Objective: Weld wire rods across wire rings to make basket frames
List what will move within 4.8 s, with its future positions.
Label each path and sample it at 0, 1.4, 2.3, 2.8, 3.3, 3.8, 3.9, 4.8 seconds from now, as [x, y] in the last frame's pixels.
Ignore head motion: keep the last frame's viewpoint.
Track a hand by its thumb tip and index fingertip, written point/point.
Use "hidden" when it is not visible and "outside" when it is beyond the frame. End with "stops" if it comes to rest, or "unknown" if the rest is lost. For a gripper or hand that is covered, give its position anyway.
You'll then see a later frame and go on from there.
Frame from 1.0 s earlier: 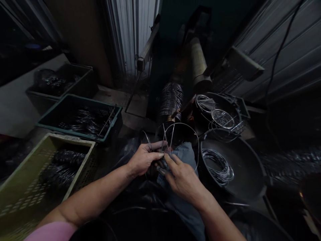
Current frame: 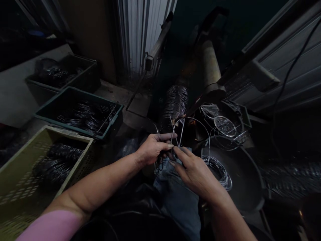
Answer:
wire ring with cross rods: [190, 143] [170, 147] [172, 138] [173, 136] [168, 162] [174, 148] [175, 146] [179, 142]
straight wire rod: [173, 135] [159, 141] [162, 133] [170, 147] [179, 163] [185, 148] [185, 145] [189, 141]
left hand: [174, 147]/[177, 135] [152, 148]/[155, 138] [155, 141]/[158, 132] [136, 142]/[150, 146] [151, 153]/[155, 148] [158, 140]/[159, 133] [159, 137]/[160, 130] [161, 133]/[163, 128]
right hand: [174, 160]/[170, 147] [175, 170]/[170, 155] [182, 161]/[175, 148] [153, 142]/[151, 141] [182, 147]/[181, 155] [183, 131]/[182, 135] [183, 128]/[182, 132] [184, 124]/[184, 126]

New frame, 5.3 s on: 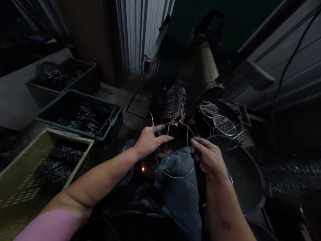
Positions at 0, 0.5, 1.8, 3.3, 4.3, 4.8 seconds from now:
wire ring with cross rods: [176, 149] [187, 144] hidden hidden hidden hidden
wire ring with cross rods: hidden hidden [141, 171] [184, 189] [174, 172] [175, 161]
wire ring with cross rods: hidden hidden hidden [171, 172] [150, 170] [144, 166]
bunch of straight wire rods: hidden hidden hidden outside [269, 226] [169, 156]
straight wire rod: [188, 144] [199, 145] hidden hidden hidden hidden
left hand: [171, 136]/[169, 127] [182, 131]/[183, 126] [127, 146]/[144, 141] [173, 187]/[171, 176] [162, 176]/[164, 161] [161, 166]/[163, 153]
right hand: [192, 139]/[191, 139] [204, 136]/[205, 137] [152, 160]/[155, 156] unknown

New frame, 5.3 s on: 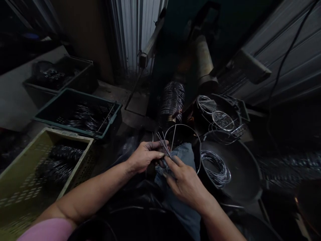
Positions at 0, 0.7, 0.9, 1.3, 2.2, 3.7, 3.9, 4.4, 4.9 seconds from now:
wire ring with cross rods: [182, 149] [187, 137] [187, 136] [180, 139] [167, 143] [166, 132] [170, 134] [166, 155] [173, 141]
wire ring with cross rods: [151, 151] hidden hidden hidden [138, 135] [139, 151] [138, 158] [136, 144] [141, 137]
bunch of straight wire rods: [164, 143] [168, 131] [169, 130] [179, 135] [166, 138] [153, 125] [130, 125] [180, 132] [190, 120]
left hand: [166, 155]/[169, 143] [171, 140]/[174, 129] [171, 140]/[174, 128] [162, 142]/[166, 132] [149, 143]/[153, 133] [137, 134]/[150, 137] [135, 139]/[152, 146] [149, 149]/[152, 142] [157, 135]/[158, 129]
right hand: [167, 173]/[162, 156] [174, 156]/[168, 144] [174, 156]/[168, 143] [179, 174]/[172, 150] [170, 168]/[168, 150] [171, 146]/[161, 141] [148, 134]/[148, 135] [178, 142]/[178, 147] [181, 128]/[184, 131]

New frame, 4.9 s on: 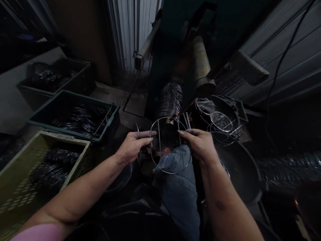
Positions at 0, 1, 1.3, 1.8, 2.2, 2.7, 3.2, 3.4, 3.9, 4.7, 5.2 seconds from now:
wire ring with cross rods: [171, 145] [177, 144] [182, 144] [178, 138] hidden hidden hidden hidden hidden hidden hidden
wire ring with cross rods: [138, 141] [157, 129] [159, 130] [160, 158] [160, 185] [163, 192] [165, 167] [167, 160] [177, 155] [186, 140] [173, 147]
bunch of straight wire rods: [188, 123] [196, 130] [200, 130] [198, 128] [185, 144] [216, 173] [199, 157] [158, 153] [159, 145] [167, 129] [171, 146]
left hand: [154, 139]/[156, 133] [173, 134]/[172, 126] [177, 134]/[177, 126] [164, 133]/[155, 117] [157, 164]/[161, 156] [154, 196]/[157, 179] [153, 175]/[156, 158] [151, 166]/[154, 149] [160, 161]/[165, 146] [171, 142]/[175, 131] [155, 148]/[160, 137]
right hand: [179, 131]/[182, 134] [193, 138]/[194, 139] [198, 138]/[199, 139] [193, 131]/[194, 133] [178, 158]/[178, 154] [204, 187]/[204, 176] [190, 199]/[192, 176] [160, 192]/[158, 169] [161, 178]/[158, 160] [170, 158]/[167, 144] [179, 177]/[172, 161]

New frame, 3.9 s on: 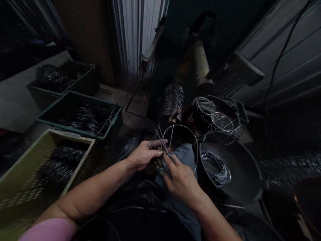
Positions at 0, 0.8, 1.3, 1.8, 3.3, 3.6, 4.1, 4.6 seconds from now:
wire ring with cross rods: [180, 149] [187, 135] [175, 141] [167, 142] [169, 134] [169, 133] [163, 136] [170, 157]
bunch of straight wire rods: [162, 141] [170, 125] [173, 140] [162, 142] [168, 132] [169, 131] [161, 121] [184, 139]
left hand: [164, 153]/[168, 141] [173, 137]/[177, 127] [159, 142]/[163, 133] [150, 144]/[155, 133] [153, 134]/[157, 126] [154, 133]/[158, 124] [155, 147]/[162, 144] [152, 149]/[156, 141]
right hand: [164, 170]/[162, 154] [173, 152]/[170, 139] [181, 169]/[174, 154] [175, 164]/[169, 155] [178, 156]/[172, 146] [179, 154]/[172, 145] [171, 150]/[163, 139] [183, 151]/[180, 152]

